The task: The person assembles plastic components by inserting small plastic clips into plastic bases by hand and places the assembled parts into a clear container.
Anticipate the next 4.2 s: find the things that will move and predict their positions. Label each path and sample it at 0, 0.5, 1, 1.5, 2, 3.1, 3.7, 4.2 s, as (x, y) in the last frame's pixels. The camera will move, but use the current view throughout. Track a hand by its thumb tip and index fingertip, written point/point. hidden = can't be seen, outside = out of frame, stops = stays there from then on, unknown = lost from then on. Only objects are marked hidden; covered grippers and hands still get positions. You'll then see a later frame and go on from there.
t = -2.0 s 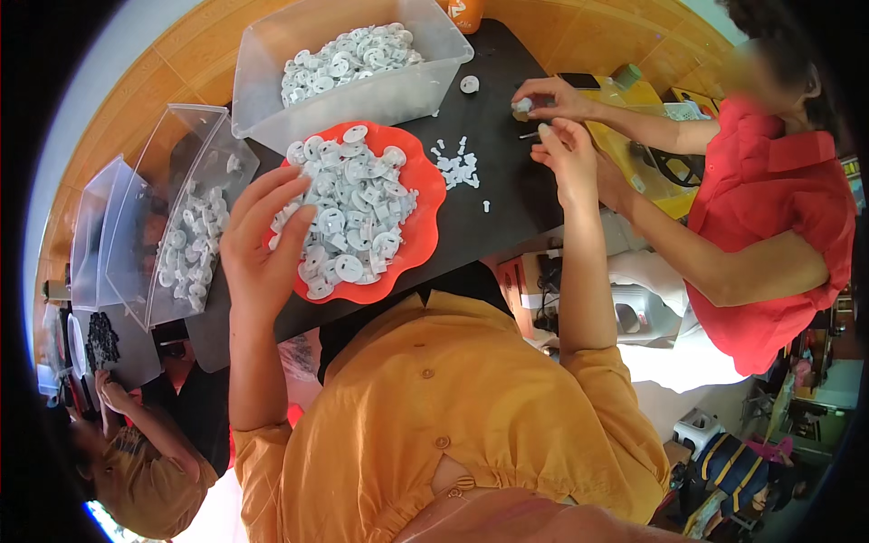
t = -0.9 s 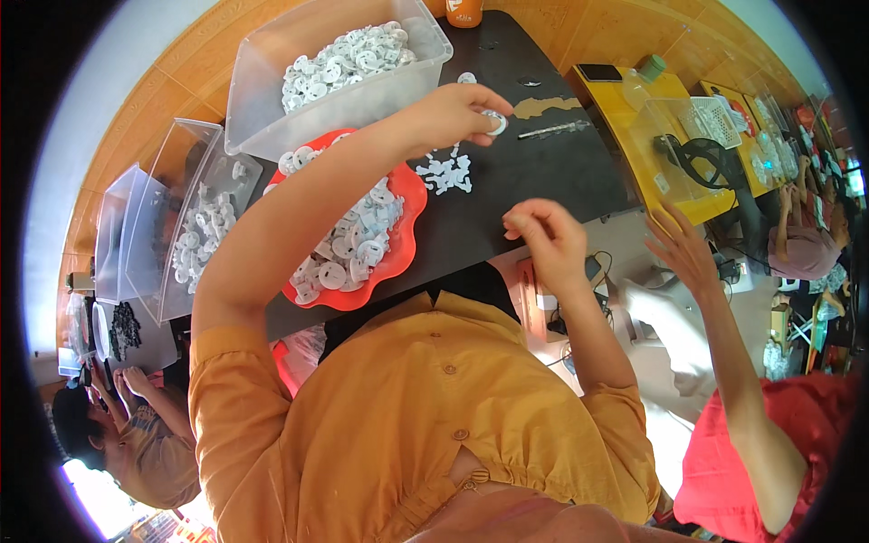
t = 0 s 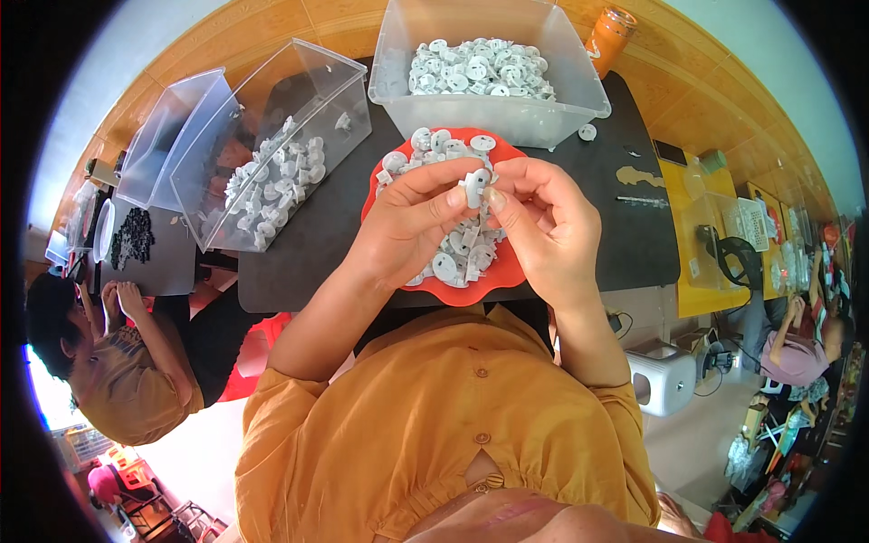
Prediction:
white round plastic base: (475, 186) (457, 194) (452, 195) (439, 197) (248, 133) hidden hidden hidden
white round plastic base: hidden hidden hidden hidden hidden (488, 146) (503, 228) (487, 228)
small white plastic clip: hidden hidden hidden hidden hidden (597, 266) (522, 217) hidden
left hand: (454, 192)/(480, 162) (452, 213)/(455, 173) (447, 214)/(448, 172) (437, 218)/(436, 179) (244, 130)/(231, 108) (498, 159)/(504, 138) (502, 243)/(512, 206) (486, 242)/(484, 181)
right hand: (496, 198)/(498, 171) (480, 202)/(477, 193) (469, 204)/(470, 195) (450, 201)/(452, 200) (590, 192)/(582, 185) (600, 275)/(600, 268) (527, 234)/(526, 216) (497, 227)/(491, 216)

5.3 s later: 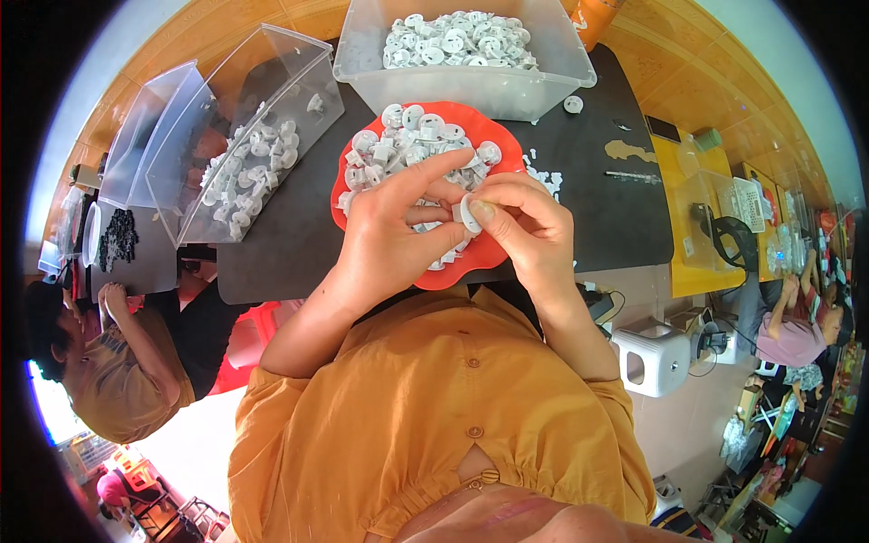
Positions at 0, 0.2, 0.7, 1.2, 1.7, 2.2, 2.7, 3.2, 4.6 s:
white round plastic base: (468, 213) (474, 212) (223, 111) hidden hidden hidden hidden hidden hidden
white round plastic base: (489, 152) (489, 152) (489, 152) (495, 156) (489, 144) (521, 223) (496, 219) (483, 217) (341, 142)
small white plastic clip: (573, 266) (573, 266) (573, 266) (573, 266) (571, 267) (558, 235) hidden hidden hidden
left hand: (459, 224)/(466, 157) (467, 222)/(473, 154) (228, 122)/(214, 95) (491, 161)/(489, 146) (487, 155)/(495, 137) (504, 232)/(515, 197) (481, 234)/(487, 203) (471, 236)/(473, 204) (329, 164)/(318, 139)
right hand: (478, 212)/(475, 202) (482, 209)/(479, 200) (563, 141)/(544, 125) (602, 194)/(587, 177) (579, 280)/(583, 264) (557, 242)/(565, 230) (507, 234)/(508, 219) (495, 233)/(494, 220) (535, 217)/(538, 204)

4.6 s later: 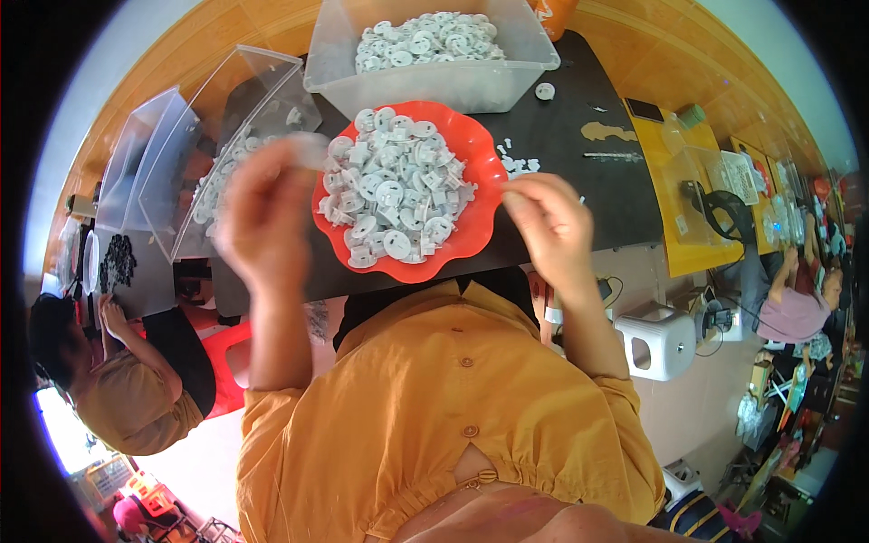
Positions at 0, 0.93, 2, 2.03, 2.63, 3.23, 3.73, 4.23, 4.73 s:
white round plastic base: hidden hidden (412, 194) (413, 194) (405, 206) (229, 167) hidden hidden hidden
white round plastic base: hidden hidden hidden hidden hidden hidden (369, 122) (353, 127) (394, 158)
small white plastic clip: (582, 200) (558, 229) hidden hidden hidden hidden hidden hidden hidden
left hand: (301, 173)/(288, 150) (382, 121)/(379, 117) (425, 224)/(407, 169) (425, 224)/(408, 170) (412, 229)/(401, 183) (250, 139)/(245, 113) (365, 119)/(373, 110) (330, 130)/(351, 106) (366, 160)/(402, 142)
right hand: (508, 203)/(511, 190) (556, 237)/(557, 230) (427, 193)/(434, 186) (428, 194)/(433, 187) (423, 198)/(422, 191) (567, 168)/(548, 150) (534, 253)/(531, 234) (534, 234)/(532, 226) (529, 251)/(530, 233)

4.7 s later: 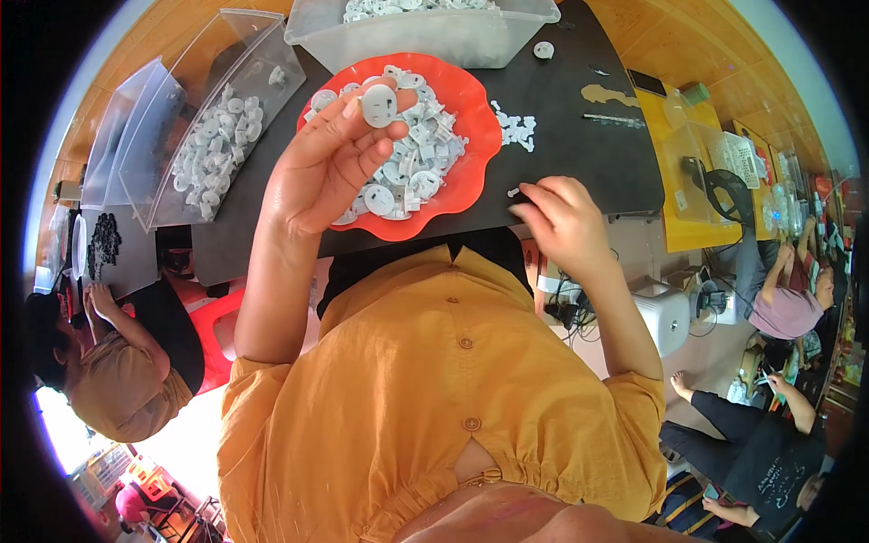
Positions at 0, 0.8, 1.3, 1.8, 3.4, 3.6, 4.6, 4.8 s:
white round plastic base: (379, 105) (425, 172) (413, 165) (373, 165) hidden hidden hidden hidden
white round plastic base: hidden hidden hidden hidden (388, 60) (380, 82) (416, 144) (417, 145)
small white plastic clip: (513, 191) (446, 158) hidden hidden hidden hidden hidden hidden
small white plastic clip: hidden hidden hidden hidden hidden (523, 215) (431, 135) hidden
left hand: (347, 106)/(388, 89) (409, 191)/(433, 140) (408, 186)/(422, 140) (364, 173)/(360, 133) (371, 57)/(390, 52) (344, 74)/(387, 60) (407, 167)/(409, 131) (415, 170)/(408, 130)
right hand: (524, 212)/(525, 192) (446, 176)/(455, 163) (429, 177)/(437, 162) (425, 174)/(426, 158) (533, 223)/(530, 204) (529, 233)/(523, 222) (438, 138)/(444, 136) (438, 140)/(446, 140)

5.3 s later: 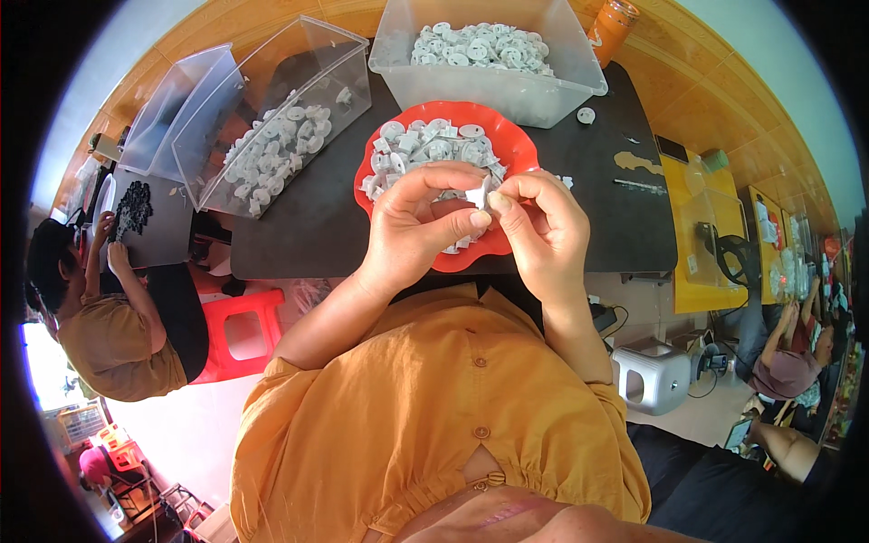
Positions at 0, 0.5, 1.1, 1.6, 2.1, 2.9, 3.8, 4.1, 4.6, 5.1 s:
white round plastic base: (479, 194) (475, 195) (458, 185) (468, 185) (466, 191) hidden hidden hidden hidden hidden
white round plastic base: hidden hidden hidden hidden hidden hidden (475, 170) (470, 176) (468, 186) (470, 190)
small white plastic clip: hidden hidden hidden hidden hidden (546, 253) (492, 164) (485, 170) hidden hidden
left hand: (478, 221)/(475, 183) (475, 218)/(471, 184) (458, 207)/(454, 173) (469, 203)/(464, 172) (466, 212)/(464, 176) (411, 148)/(418, 130) (453, 158)/(482, 154) (441, 166)/(470, 158) (451, 174)/(475, 173) (453, 177)/(478, 174)
right hand: (497, 201)/(506, 196) (492, 199)/(493, 196) (473, 197)/(476, 191) (477, 185)/(482, 182) (489, 189)/(490, 182) (547, 281)/(548, 264) (498, 186)/(496, 172) (494, 183)/(496, 171) (485, 194)/(488, 185) (482, 191)/(485, 185)

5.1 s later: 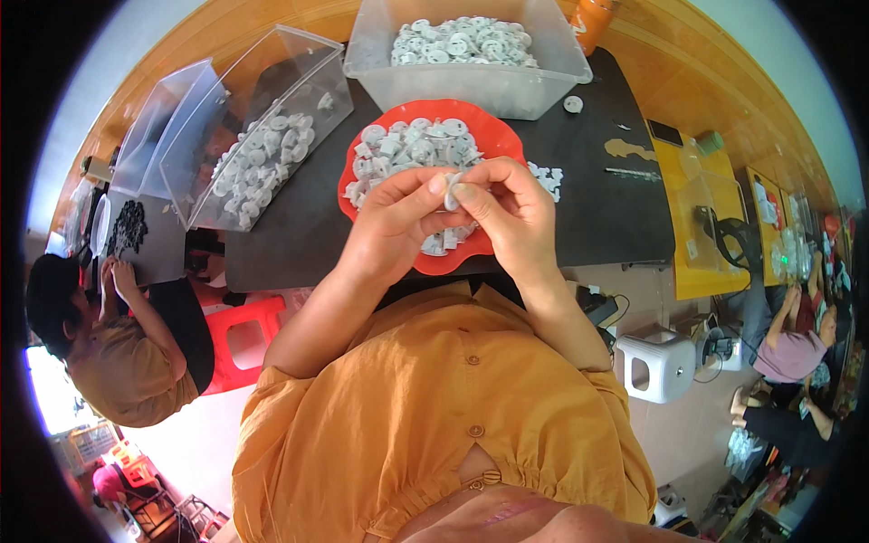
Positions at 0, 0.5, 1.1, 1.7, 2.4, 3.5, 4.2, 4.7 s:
white round plastic base: (452, 190) (194, 145) hidden hidden hidden hidden hidden hidden
white round plastic base: hidden hidden hidden (469, 183) (474, 206) (460, 215) (459, 215) hidden
small white plastic clip: hidden hidden hidden (543, 238) (488, 194) hidden hidden hidden
left hand: (433, 179)/(459, 173) (181, 138)/(169, 122) (461, 183)/(460, 167) (453, 169)/(472, 154) (456, 214)/(474, 183) (444, 220)/(458, 195) (442, 219)/(458, 196) (197, 120)/(194, 105)
right hand: (464, 191)/(467, 184) (564, 219)/(565, 205) (554, 240)/(566, 216) (550, 272)/(558, 245) (489, 211)/(496, 205) (475, 212)/(473, 208) (479, 206)/(474, 206) (560, 212)/(564, 201)

